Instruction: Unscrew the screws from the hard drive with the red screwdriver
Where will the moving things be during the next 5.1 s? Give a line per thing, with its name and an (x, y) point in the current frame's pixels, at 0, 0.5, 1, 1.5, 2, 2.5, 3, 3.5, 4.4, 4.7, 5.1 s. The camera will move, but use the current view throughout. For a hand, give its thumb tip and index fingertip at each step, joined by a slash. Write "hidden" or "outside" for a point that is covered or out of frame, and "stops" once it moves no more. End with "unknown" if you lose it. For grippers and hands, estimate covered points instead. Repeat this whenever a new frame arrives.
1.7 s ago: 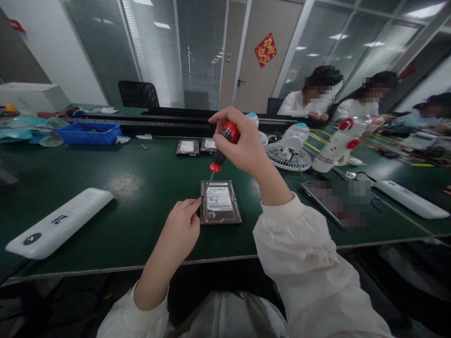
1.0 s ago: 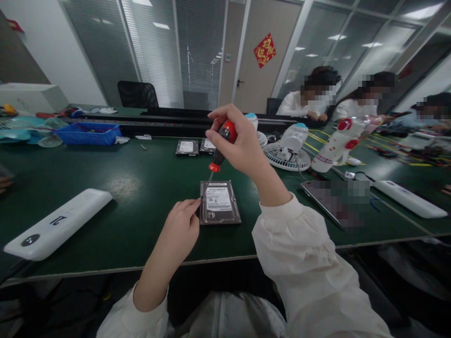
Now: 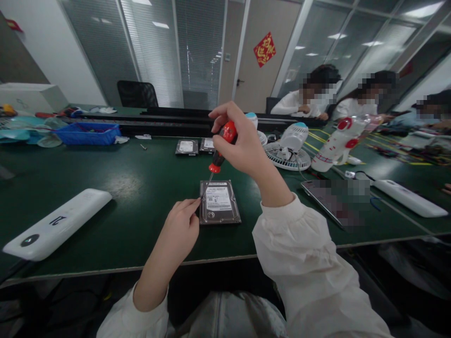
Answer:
right hand: (212, 136)/(211, 122) (212, 136)/(211, 116) (212, 135)/(215, 109) (210, 130)/(212, 110) (211, 129)/(217, 109) (210, 130)/(214, 121) (214, 129)/(219, 120) (216, 131)/(219, 122) stops

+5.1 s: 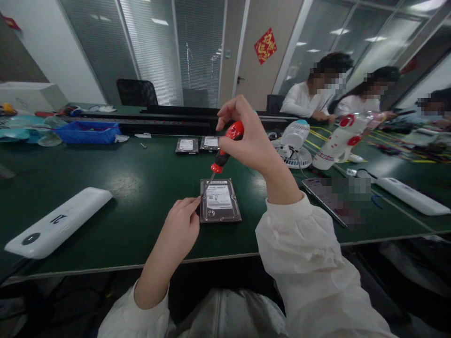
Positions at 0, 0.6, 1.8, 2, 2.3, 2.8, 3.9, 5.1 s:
right hand: (215, 137)/(221, 121) (216, 136)/(220, 121) (212, 138)/(216, 119) (216, 141)/(215, 119) (219, 139)/(218, 118) (218, 139)/(216, 123) (214, 130)/(214, 121) (218, 137)/(227, 103)

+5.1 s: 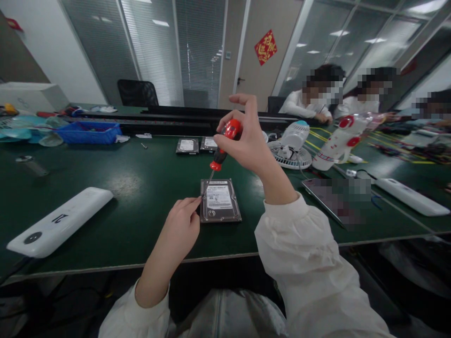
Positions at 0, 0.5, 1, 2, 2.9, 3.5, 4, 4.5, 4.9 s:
right hand: (218, 138)/(226, 104) (220, 139)/(223, 112) (221, 138)/(223, 115) (222, 139)/(226, 113) (218, 139)/(222, 115) (215, 137)/(220, 115) (220, 139)/(221, 115) (217, 137)/(220, 118) (220, 139)/(218, 122)

